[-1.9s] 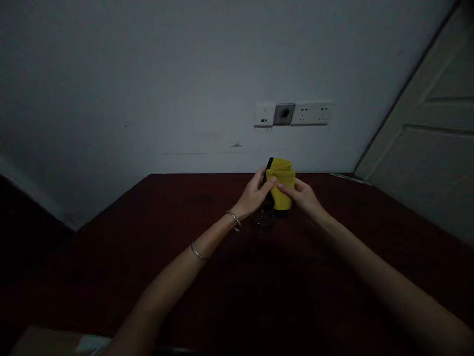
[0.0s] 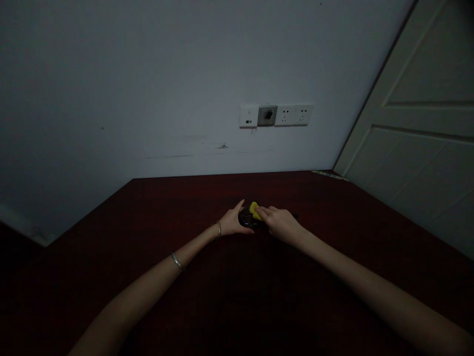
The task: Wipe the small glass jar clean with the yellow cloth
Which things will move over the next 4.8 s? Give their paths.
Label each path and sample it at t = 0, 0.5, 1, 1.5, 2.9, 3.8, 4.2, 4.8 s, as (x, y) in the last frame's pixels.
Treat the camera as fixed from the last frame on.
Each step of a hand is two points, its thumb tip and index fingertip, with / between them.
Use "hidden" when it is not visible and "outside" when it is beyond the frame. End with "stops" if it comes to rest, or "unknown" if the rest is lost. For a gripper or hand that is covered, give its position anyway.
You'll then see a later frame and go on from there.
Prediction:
yellow cloth with black trim: (256, 211) (255, 220) (256, 206) (252, 211) (273, 193) (264, 183) (260, 188) (258, 183)
small glass jar: (249, 218) (248, 216) (247, 219) (243, 215) (242, 215) (242, 194) (240, 190) (243, 193)
left hand: (253, 235)/(246, 199) (251, 233)/(246, 199) (254, 236)/(245, 200) (249, 233)/(242, 198) (248, 231)/(244, 207) (253, 210)/(243, 188) (253, 207)/(238, 185) (256, 214)/(243, 182)
right hand: (270, 221)/(255, 210) (262, 240)/(253, 224) (265, 213)/(252, 207) (264, 217)/(246, 208) (273, 189)/(268, 180) (263, 181)/(258, 172) (255, 183)/(248, 176) (261, 185)/(243, 173)

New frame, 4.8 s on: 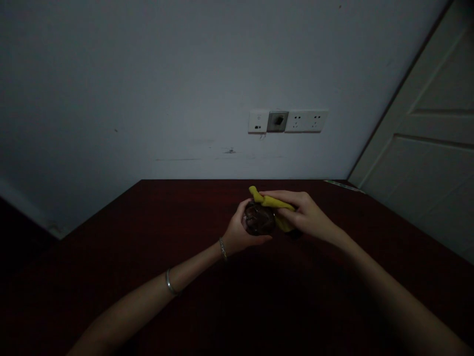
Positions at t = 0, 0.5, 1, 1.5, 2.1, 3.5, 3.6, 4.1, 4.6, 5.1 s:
yellow cloth with black trim: (276, 207) (266, 212) (279, 205) (270, 208) (288, 214) (290, 214) (288, 206) (271, 206) (285, 206) (273, 207)
small glass jar: (258, 220) (253, 217) (257, 218) (256, 219) (253, 217) (250, 213) (250, 214) (252, 213) (253, 216) (251, 212)
left hand: (271, 242)/(255, 200) (269, 239)/(254, 200) (269, 246)/(254, 202) (268, 246)/(254, 202) (264, 243)/(252, 202) (261, 231)/(247, 201) (262, 235)/(247, 203) (265, 229)/(250, 200) (265, 237)/(251, 203) (264, 232)/(250, 199)
right hand: (278, 209)/(258, 193) (285, 221)/(256, 211) (287, 210)/(261, 193) (266, 215)/(256, 197) (282, 211)/(270, 203) (277, 203)/(268, 197) (280, 195)/(272, 190) (266, 212)/(254, 202) (275, 201)/(267, 196) (269, 213)/(257, 206)

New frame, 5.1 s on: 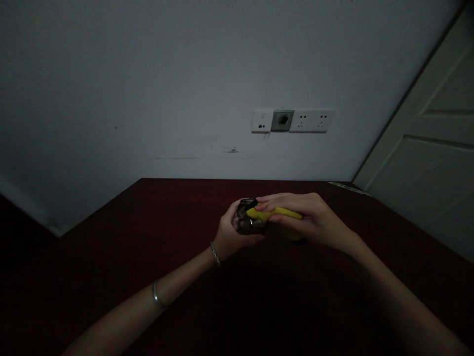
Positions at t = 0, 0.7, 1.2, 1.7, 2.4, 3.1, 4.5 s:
yellow cloth with black trim: (276, 214) (281, 217) (291, 222) (259, 216) (291, 216) (272, 213) (285, 225)
left hand: (265, 242)/(250, 202) (265, 249)/(250, 207) (260, 232)/(245, 205) (268, 232)/(253, 208) (259, 232)/(246, 206) (260, 224)/(251, 204) (256, 219)/(253, 206)
right hand: (271, 221)/(257, 212) (270, 209)/(259, 199) (275, 207)/(264, 200) (260, 226)/(248, 217) (278, 199)/(270, 194) (266, 216)/(254, 207) (266, 214)/(258, 209)

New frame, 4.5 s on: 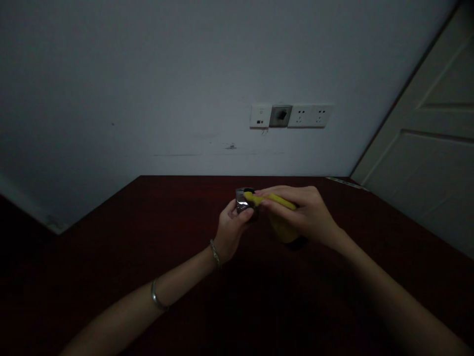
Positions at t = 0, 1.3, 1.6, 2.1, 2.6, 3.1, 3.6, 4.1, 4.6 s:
yellow cloth with black trim: (280, 213) (277, 206) (273, 205) (265, 207) (260, 202) (281, 210) (276, 206) (283, 205) (260, 208)
small glass jar: (246, 202) (258, 208) (255, 206) (250, 202) (253, 211) (249, 204) (250, 203) (254, 209) (253, 214)
left hand: (254, 209)/(251, 198) (271, 228)/(255, 198) (268, 221)/(252, 204) (262, 216)/(249, 201) (268, 226)/(253, 201) (261, 219)/(247, 198) (260, 219)/(248, 198) (266, 230)/(248, 199) (270, 230)/(253, 203)
right hand: (263, 203)/(255, 199) (266, 191)/(256, 187) (265, 193)/(254, 184) (262, 210)/(249, 205) (265, 209)/(248, 199) (274, 200)/(258, 193) (272, 204)/(254, 193) (277, 198)/(264, 188) (268, 214)/(251, 208)

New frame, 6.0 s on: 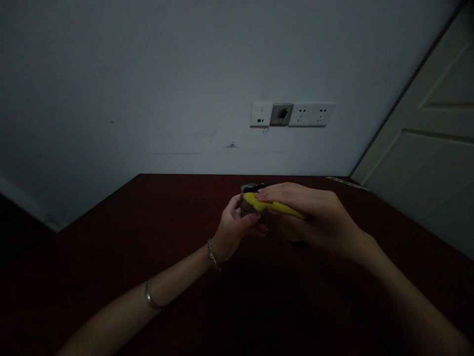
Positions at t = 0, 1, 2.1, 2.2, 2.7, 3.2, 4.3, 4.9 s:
yellow cloth with black trim: (274, 208) (272, 197) (278, 203) (277, 203) (278, 211) (286, 206) (266, 207) (270, 217)
small glass jar: (251, 200) (257, 203) (257, 201) (256, 202) (248, 198) (254, 202) (252, 213) (252, 202)
left hand: (262, 215)/(252, 198) (263, 212)/(258, 202) (264, 216)/(259, 196) (263, 216)/(259, 195) (256, 209)/(249, 190) (263, 220)/(253, 192) (268, 232)/(256, 196) (265, 225)/(249, 193)
right hand: (277, 210)/(256, 205) (261, 226)/(256, 178) (271, 190)/(262, 180) (271, 192)/(261, 182) (272, 201)/(261, 192) (281, 186)/(272, 182) (264, 218)/(251, 206) (268, 226)/(256, 220)

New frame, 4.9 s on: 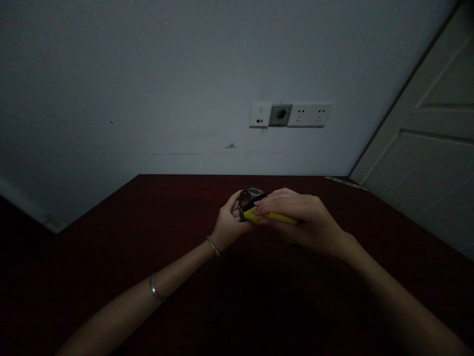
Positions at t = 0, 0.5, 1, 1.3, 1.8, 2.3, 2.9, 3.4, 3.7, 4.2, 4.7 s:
yellow cloth with black trim: (267, 216) (278, 205) (270, 201) (269, 206) (281, 206) (278, 212) (271, 202) (262, 208) (285, 204) (269, 204) (290, 208)
small glass jar: (251, 202) (251, 205) (249, 201) (245, 194) (248, 197) (245, 196) (253, 206) (245, 198) (248, 197) (254, 207) (251, 202)
left hand: (263, 224)/(248, 192) (263, 225)/(247, 195) (261, 215)/(249, 192) (255, 207)/(244, 189) (258, 213)/(245, 191) (254, 205)/(245, 190) (265, 221)/(250, 195) (258, 212)/(245, 192) (258, 210)/(247, 193) (267, 219)/(257, 197) (258, 209)/(254, 198)
right hand: (265, 224)/(253, 219) (269, 198)/(261, 191) (268, 206)/(254, 194) (270, 211)/(254, 202) (278, 200)/(264, 189) (269, 208)/(257, 198) (271, 205)/(257, 193) (269, 215)/(250, 214) (283, 204)/(267, 195) (275, 207)/(256, 199) (282, 204)/(270, 203)

